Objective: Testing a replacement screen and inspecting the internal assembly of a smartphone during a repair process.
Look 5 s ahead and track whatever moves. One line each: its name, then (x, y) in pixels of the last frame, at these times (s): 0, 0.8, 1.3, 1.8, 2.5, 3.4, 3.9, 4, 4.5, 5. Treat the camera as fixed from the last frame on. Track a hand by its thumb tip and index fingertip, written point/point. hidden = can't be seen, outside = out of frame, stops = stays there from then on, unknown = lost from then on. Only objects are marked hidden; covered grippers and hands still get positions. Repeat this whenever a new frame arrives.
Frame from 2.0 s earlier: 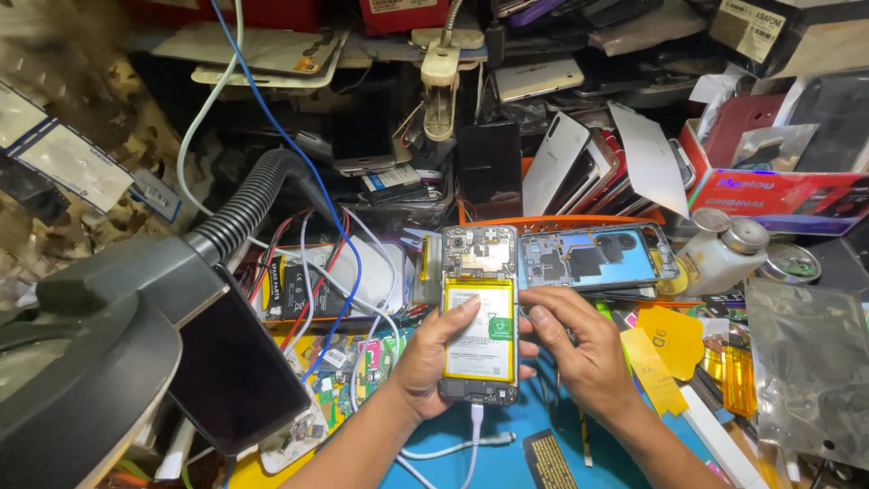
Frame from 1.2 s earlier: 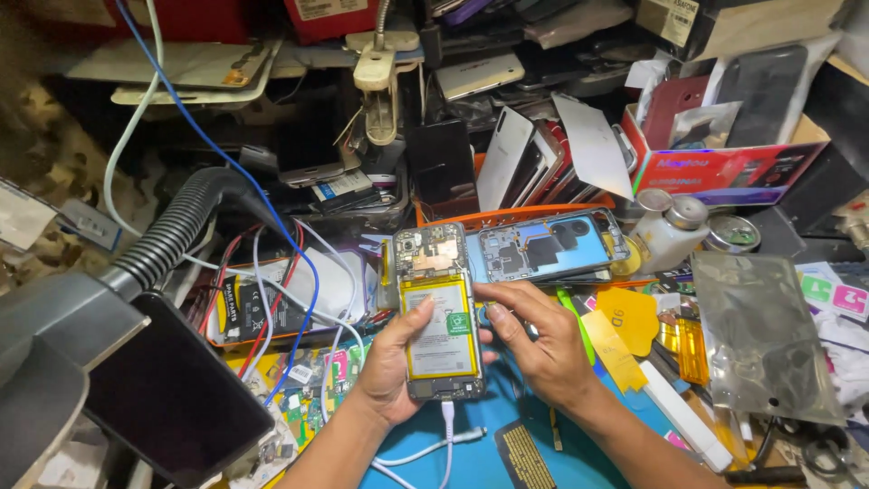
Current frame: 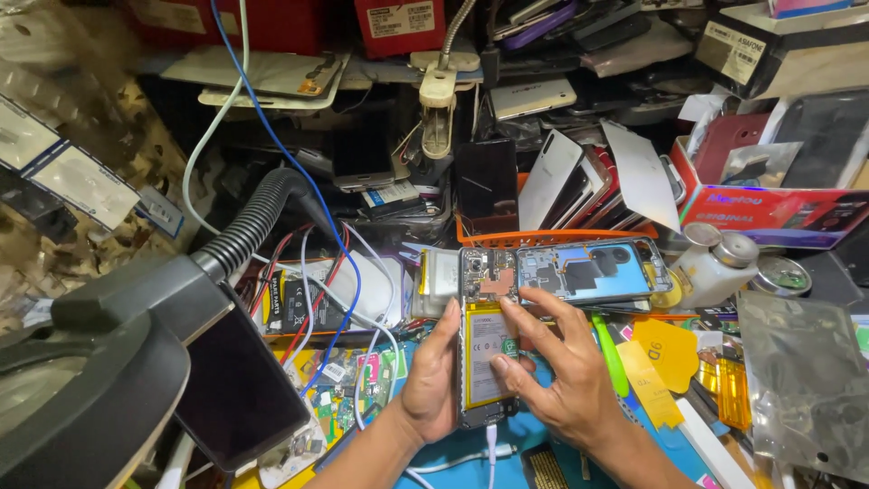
left hand: (451, 303)/(515, 310) (455, 304)/(515, 311) (458, 306)/(518, 314) (458, 303)/(518, 316) (473, 315)/(522, 319) (458, 307)/(518, 315) (466, 310)/(524, 318) (462, 308)/(523, 303) (451, 302)/(514, 319) (445, 297)/(517, 305)
right hand: (502, 361)/(507, 302) (508, 352)/(510, 299) (504, 355)/(510, 302) (502, 359)/(508, 300) (506, 359)/(503, 306) (508, 353)/(511, 300) (502, 361)/(501, 306) (506, 358)/(506, 304) (507, 352)/(507, 304) (516, 349)/(518, 301)

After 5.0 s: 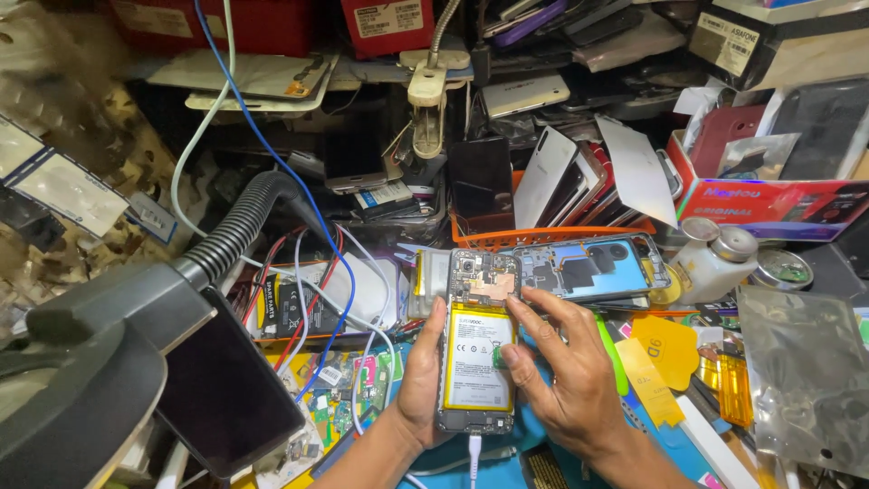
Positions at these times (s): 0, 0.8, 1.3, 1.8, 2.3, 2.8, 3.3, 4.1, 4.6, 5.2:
smartphone with exposed battery and board: (479, 341) (488, 349) (490, 334) (489, 330) (485, 318) (484, 318) (484, 331) (492, 338) (515, 343) (517, 344)
left hand: (439, 298)/(512, 305) (488, 332)/(496, 303) (473, 315)/(477, 290) (460, 307)/(472, 281) (455, 305)/(459, 271) (469, 321)/(457, 272) (511, 345)/(475, 264) (505, 344)/(467, 268) (509, 351)/(479, 277) (508, 351)/(481, 278)
right hand: (511, 350)/(513, 301) (476, 399)/(497, 312) (510, 362)/(503, 308) (511, 355)/(503, 302) (476, 383)/(487, 302) (512, 343)/(508, 303) (528, 341)/(509, 320) (534, 330)/(512, 327) (581, 287)/(563, 288) (565, 301)/(562, 292)

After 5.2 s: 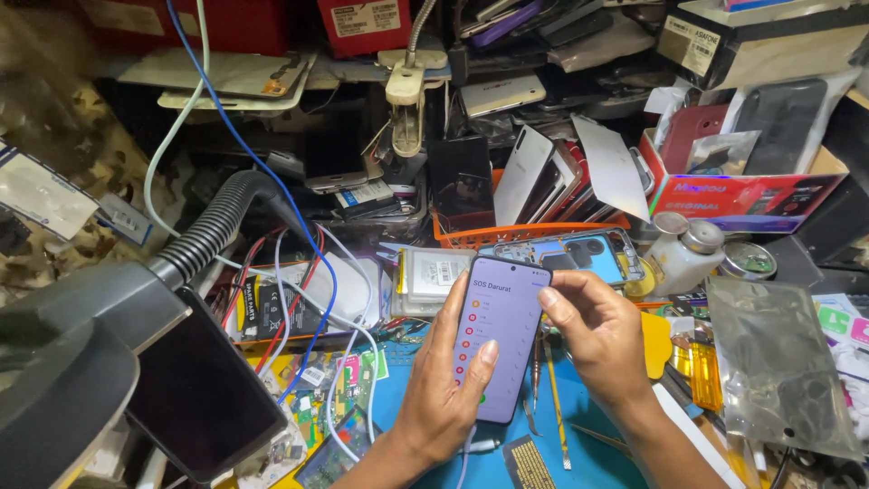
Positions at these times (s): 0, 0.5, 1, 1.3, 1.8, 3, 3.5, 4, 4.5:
smartphone with exposed battery and board: (500, 338) (492, 337) (505, 341) (507, 342) (488, 333) (483, 326) stops
left hand: (490, 344)/(463, 274) (476, 336)/(456, 271) (486, 343)/(471, 277) (491, 349)/(476, 280) (457, 326)/(455, 267) (443, 327)/(447, 265) (446, 332)/(447, 267) (440, 326)/(444, 265) (435, 319)/(448, 264)
right hand: (546, 295)/(542, 287) (529, 311)/(527, 283) (570, 283)/(550, 298) (569, 282)/(555, 302) (520, 319)/(518, 283) (472, 365)/(489, 286) (497, 329)/(495, 295) (474, 363)/(491, 291) (499, 336)/(498, 274)

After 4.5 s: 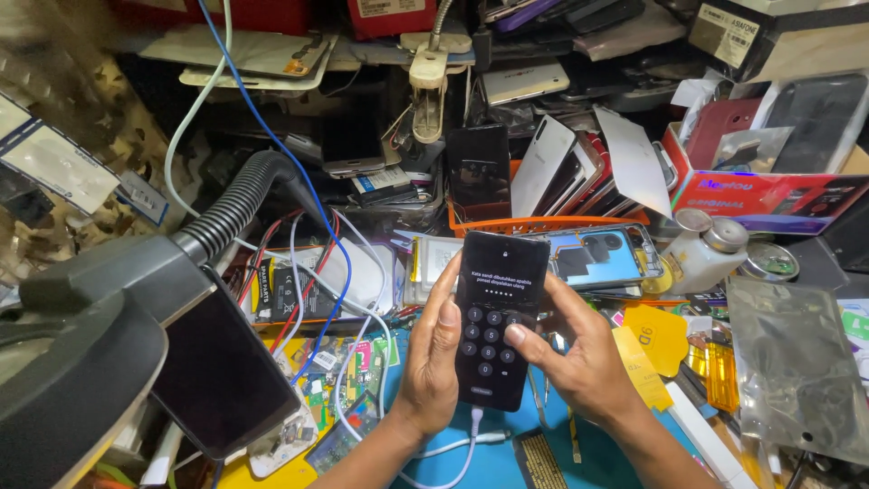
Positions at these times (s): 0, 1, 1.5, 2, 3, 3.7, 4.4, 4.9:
smartphone with exposed battery and board: (496, 321) (500, 322) (474, 307) (461, 298) (484, 332) stops
left hand: (451, 307)/(463, 253) (459, 309)/(466, 254) (426, 295)/(438, 248) (408, 287)/(416, 243) (521, 352)/(481, 254) (524, 356)/(476, 254) stops
right hand: (513, 327)/(514, 265) (552, 304)/(564, 259) (491, 377)/(488, 352) (481, 368)/(479, 301) (524, 328)/(509, 314) (519, 334)/(517, 330) stops

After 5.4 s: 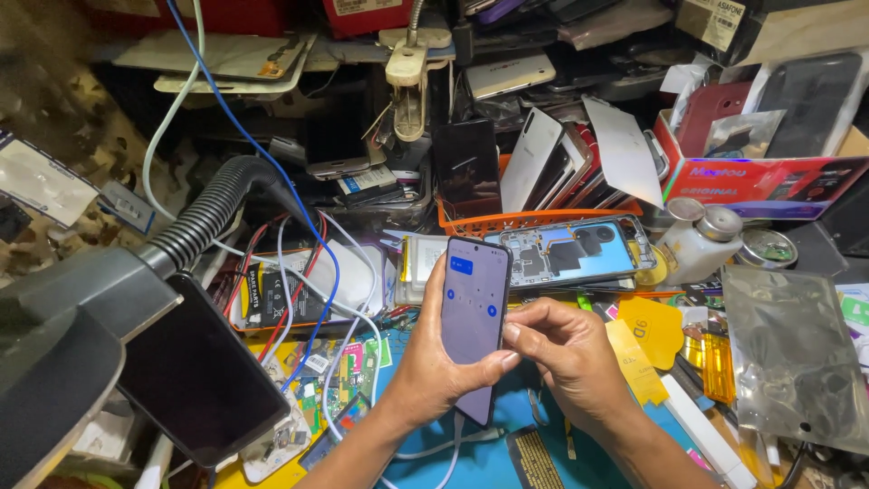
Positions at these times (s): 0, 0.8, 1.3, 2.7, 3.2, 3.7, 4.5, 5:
smartphone with exposed battery and board: (475, 329) (474, 328) (456, 344) (467, 339) (467, 339) (468, 338) (455, 347) (466, 351)
left hand: (514, 355)/(462, 247) (508, 351)/(458, 247) (453, 300)/(488, 279) (488, 322)/(461, 269) (488, 324)/(457, 267) (490, 325)/(454, 267) (446, 296)/(505, 289) (456, 300)/(504, 355)
right hand: (508, 332)/(508, 329) (509, 327)/(496, 290) (484, 365)/(480, 297) (496, 346)/(492, 328) (497, 348)/(495, 329) (498, 349)/(497, 331) (509, 318)/(500, 301) (498, 331)/(489, 315)

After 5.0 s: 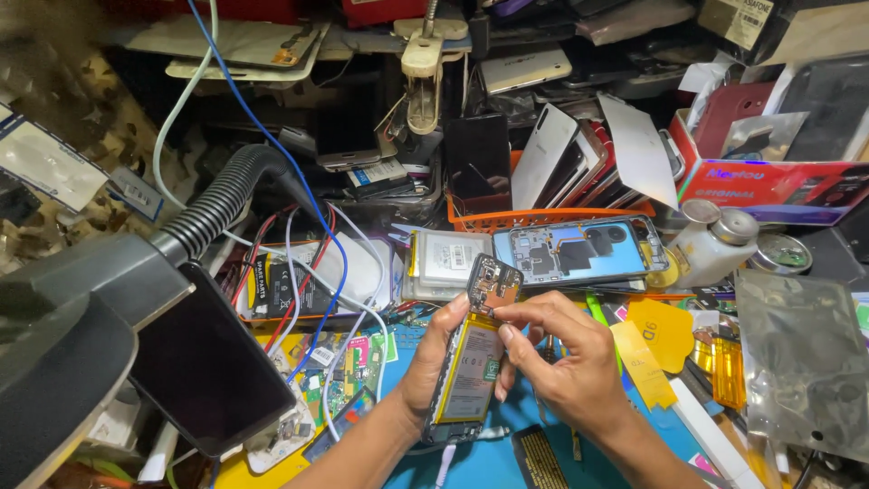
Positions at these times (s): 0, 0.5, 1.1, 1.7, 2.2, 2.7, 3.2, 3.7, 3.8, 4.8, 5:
smartphone with exposed battery and board: (474, 350) (416, 313) (397, 311) (470, 320) (471, 322) (472, 323) (472, 322) (472, 321) (471, 323) (464, 347) (465, 347)
white charging cable: (444, 470) (444, 470) (461, 463) (489, 450) stops
left hand: (465, 298)/(513, 355) (376, 271)/(432, 255) (348, 282)/(422, 283) (501, 325)/(442, 255) (502, 325)/(448, 261) (500, 324)/(448, 261) (506, 327)/(443, 258) (473, 308)/(445, 255) (491, 321)/(446, 258) (449, 290)/(518, 311) (449, 289)/(520, 291)
right hand: (507, 331)/(499, 314) (466, 369)/(472, 376) (455, 393)/(464, 398) (509, 341)/(503, 307) (507, 349)/(503, 311) (505, 350)/(500, 312) (507, 349)/(504, 309) (504, 343)/(496, 306) (504, 349)/(499, 312) (512, 329)/(499, 318) (511, 329)/(499, 315)

